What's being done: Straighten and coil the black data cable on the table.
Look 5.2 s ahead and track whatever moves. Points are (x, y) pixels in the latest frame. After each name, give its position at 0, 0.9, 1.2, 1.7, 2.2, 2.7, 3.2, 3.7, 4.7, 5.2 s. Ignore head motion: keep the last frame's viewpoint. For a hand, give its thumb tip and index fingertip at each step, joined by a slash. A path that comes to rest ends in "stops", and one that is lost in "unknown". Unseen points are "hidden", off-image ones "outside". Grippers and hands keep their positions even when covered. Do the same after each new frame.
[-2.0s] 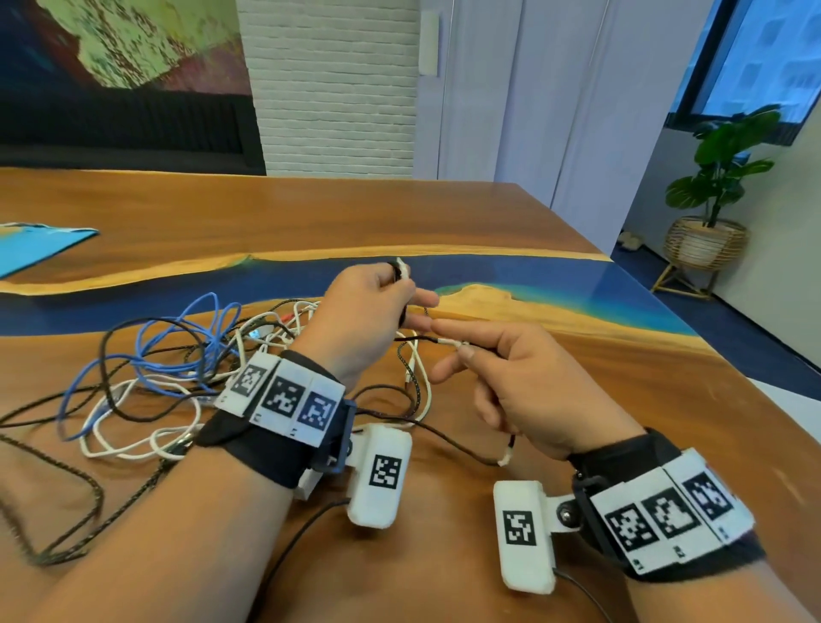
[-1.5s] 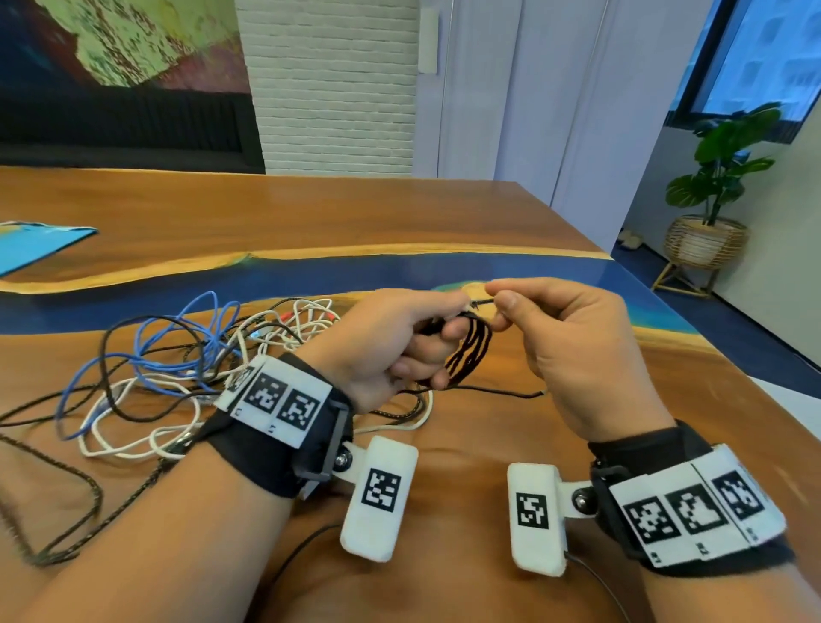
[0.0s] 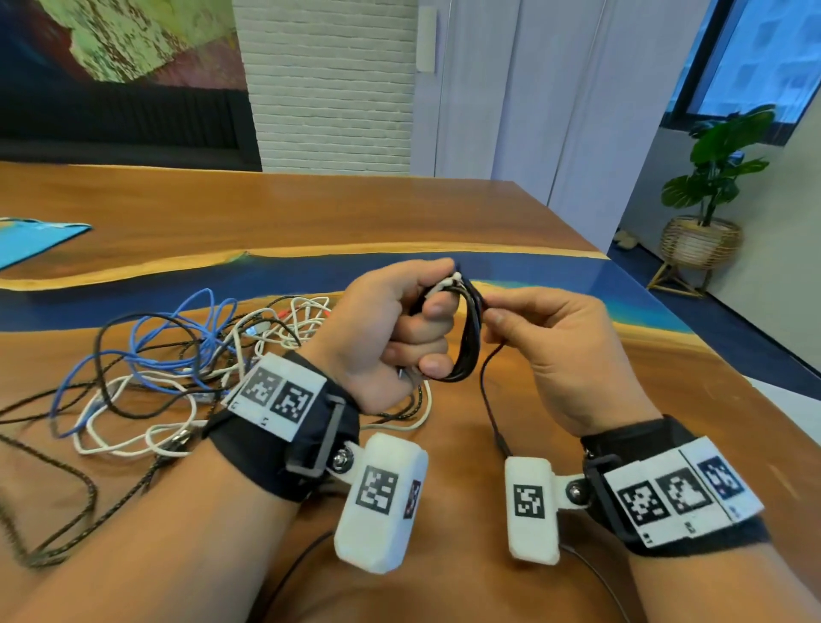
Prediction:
black data cable: (464, 331) (458, 336) (459, 337) (468, 351) (470, 343) (444, 316) (452, 314) (459, 313) (467, 315) (472, 305)
left hand: (454, 262)/(433, 308) (440, 279)/(442, 325) (454, 270)/(446, 315) (465, 290)/(455, 335) (455, 281)/(452, 320) (425, 267)/(428, 309) (421, 255)/(428, 297) (428, 255)/(434, 303) (440, 258)/(448, 307) (449, 268)/(457, 311)
right hand: (489, 315)/(482, 299) (467, 338)/(468, 295) (469, 329)/(466, 278) (467, 364)/(455, 292) (481, 309)/(483, 281) (459, 339)/(454, 319) (497, 313)/(487, 306) (476, 316)/(444, 317) (464, 336)/(490, 270) (476, 320)/(493, 288)

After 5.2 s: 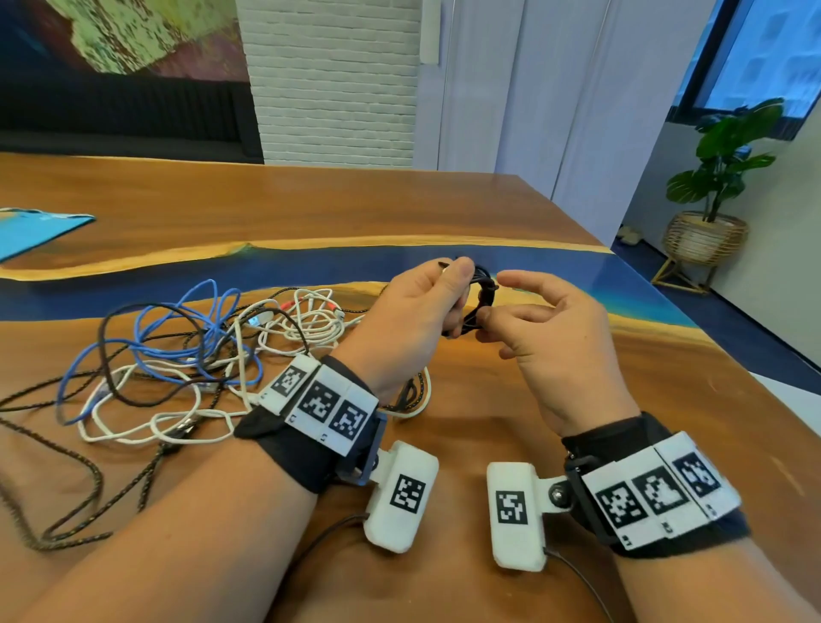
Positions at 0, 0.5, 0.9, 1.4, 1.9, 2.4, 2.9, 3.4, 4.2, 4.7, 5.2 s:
black data cable: (477, 295) (434, 268) (456, 272) (467, 282) (478, 291) (490, 293) (498, 288) (483, 283) (455, 260) (471, 255) (475, 265)
left hand: (455, 257)/(462, 302) (390, 222)/(405, 266) (407, 230)/(431, 273) (439, 237)/(454, 290) (466, 259)/(469, 308) (475, 277)/(480, 297) (481, 284)/(485, 290) (467, 273)/(469, 287) (440, 262)/(448, 272) (454, 263)/(468, 279) (450, 254)/(472, 287)
right hand: (481, 310)/(499, 279) (490, 302)/(473, 297) (479, 304)/(471, 302) (479, 301)/(464, 296) (501, 291)/(498, 262) (491, 306)/(492, 303) (486, 308)/(485, 271) (472, 312)/(480, 287) (476, 303)/(482, 292) (484, 299)/(478, 292) (479, 304)/(494, 270)

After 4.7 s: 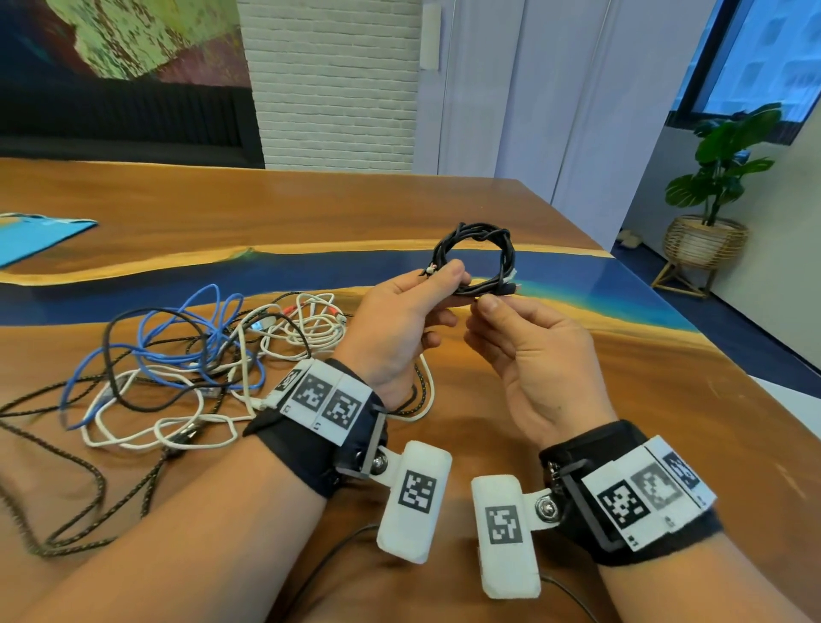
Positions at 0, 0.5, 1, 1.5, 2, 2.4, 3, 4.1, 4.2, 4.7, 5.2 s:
black data cable: (473, 261) (476, 271) (482, 283) (487, 297) (473, 309) (466, 314) (466, 304) (472, 305) (477, 313) (480, 309) (648, 339)
left hand: (456, 269)/(470, 284) (453, 260)/(474, 293) (461, 258)/(470, 303) (457, 266)/(467, 310) (450, 271)/(448, 293) (439, 278)/(458, 280) (433, 278)/(458, 273) (459, 282)/(461, 267) (486, 290)/(467, 278) (451, 303)/(465, 276) (486, 281)/(497, 285)
right hand: (486, 305)/(480, 298) (481, 310)/(496, 275) (483, 305)/(507, 270) (475, 316)/(507, 267) (462, 324)/(482, 274) (457, 331)/(471, 281) (459, 332)/(468, 267) (472, 317)/(488, 277) (463, 323)/(480, 280) (496, 298)/(496, 274) (654, 325)/(644, 330)

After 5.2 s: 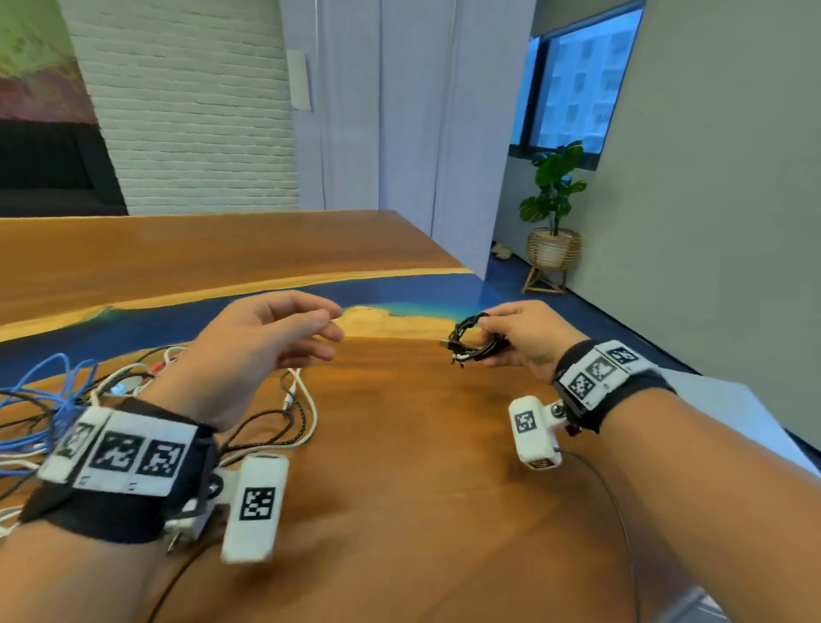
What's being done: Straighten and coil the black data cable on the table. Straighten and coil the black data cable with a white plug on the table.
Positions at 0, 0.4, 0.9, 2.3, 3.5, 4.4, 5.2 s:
black data cable: (473, 339) (502, 367) hidden (437, 372) stops
black cable with white plug: (32, 430) (32, 430) (32, 430) (244, 371) (215, 355) (236, 365) (250, 354)
left hand: (325, 315)/(339, 316) (266, 405)/(289, 377) (145, 340)/(168, 353) (293, 327)/(302, 308) (279, 306)/(293, 325) (295, 316)/(320, 315) (301, 315)/(315, 300)
right hand: (481, 327)/(475, 332) (495, 351)/(498, 353) (271, 414)/(256, 397) (364, 305)/(347, 302) (385, 304)/(382, 258) (318, 333)/(310, 346) (302, 354)/(302, 382)

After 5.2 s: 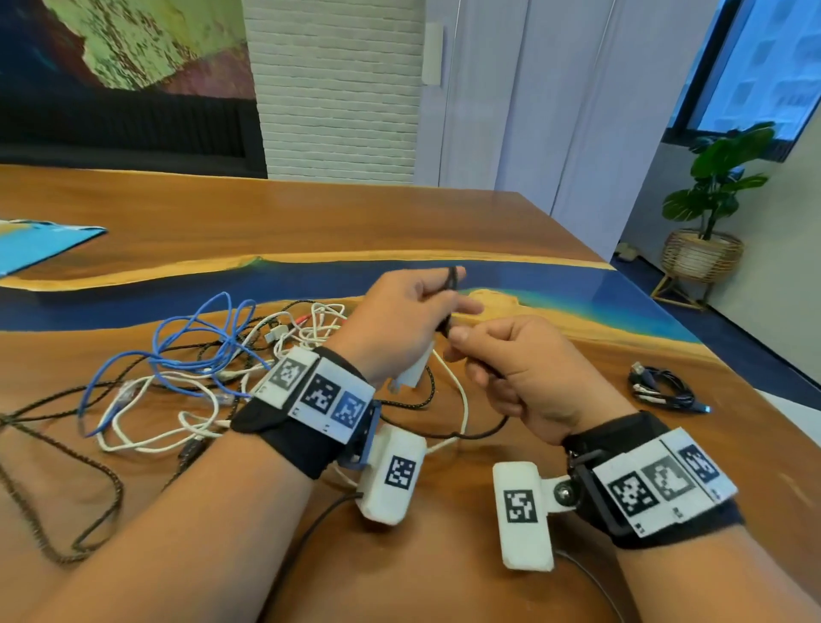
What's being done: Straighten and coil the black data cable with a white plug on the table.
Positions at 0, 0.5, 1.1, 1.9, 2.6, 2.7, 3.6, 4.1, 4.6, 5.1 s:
black cable with white plug: (443, 324) (446, 306) (437, 291) (427, 287) (427, 310) (422, 304) (433, 326) (468, 332) (465, 345) (465, 352)
left hand: (457, 288)/(473, 274) (443, 255)/(483, 275) (443, 273)/(457, 250) (411, 233)/(449, 221) (434, 275)/(431, 318) (419, 254)/(435, 289) (449, 287)/(469, 303) (469, 281)/(454, 330) (470, 290)/(454, 332) (474, 301)/(462, 340)
right hand: (454, 331)/(448, 362) (514, 289)/(497, 282) (467, 303)/(432, 314) (461, 323)/(444, 304) (516, 287)/(506, 272) (514, 289)/(500, 283) (448, 343)/(431, 358) (498, 305)/(486, 303) (508, 295)/(496, 289) (502, 308)/(488, 297)

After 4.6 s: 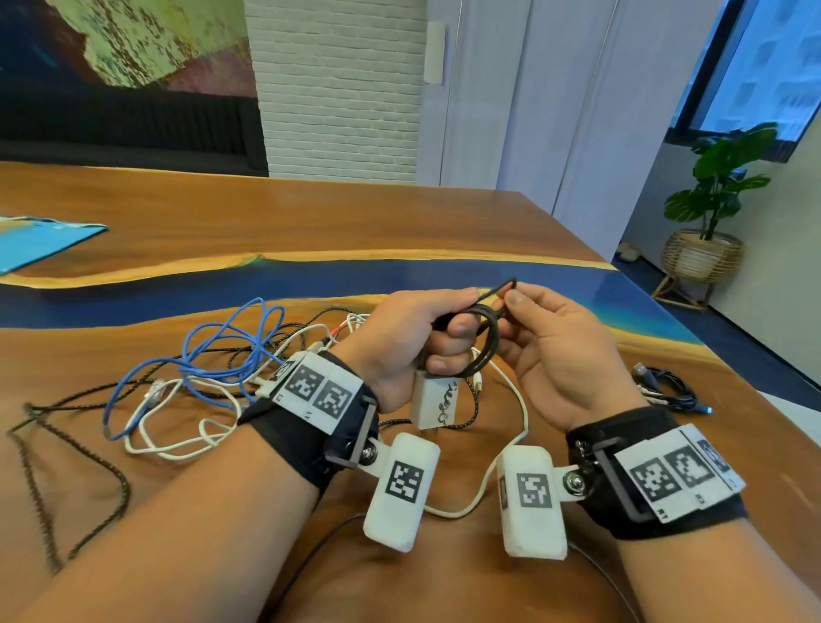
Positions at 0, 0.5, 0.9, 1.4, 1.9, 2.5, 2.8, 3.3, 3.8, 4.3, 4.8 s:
black cable with white plug: (467, 344) (466, 352) (469, 353) (439, 322) (437, 312) (439, 325) (441, 328) (457, 324) (460, 333) (467, 342) (444, 321)
left hand: (472, 290)/(456, 331) (476, 301)/(464, 339) (473, 298)/(464, 345) (429, 265)/(433, 302) (422, 257)/(429, 297) (454, 292)/(467, 307) (449, 288)/(464, 307) (452, 273)/(467, 292) (461, 285)/(441, 303) (471, 294)/(456, 315) (443, 270)/(435, 298)
right hand: (510, 295)/(498, 289) (503, 308)/(489, 297) (467, 332)/(460, 324) (460, 336)/(467, 292) (454, 342)/(461, 315) (539, 302)/(525, 291) (492, 325)/(470, 307) (515, 294)/(506, 294) (497, 302)/(482, 300) (481, 319)/(475, 311) (467, 334)/(439, 313)

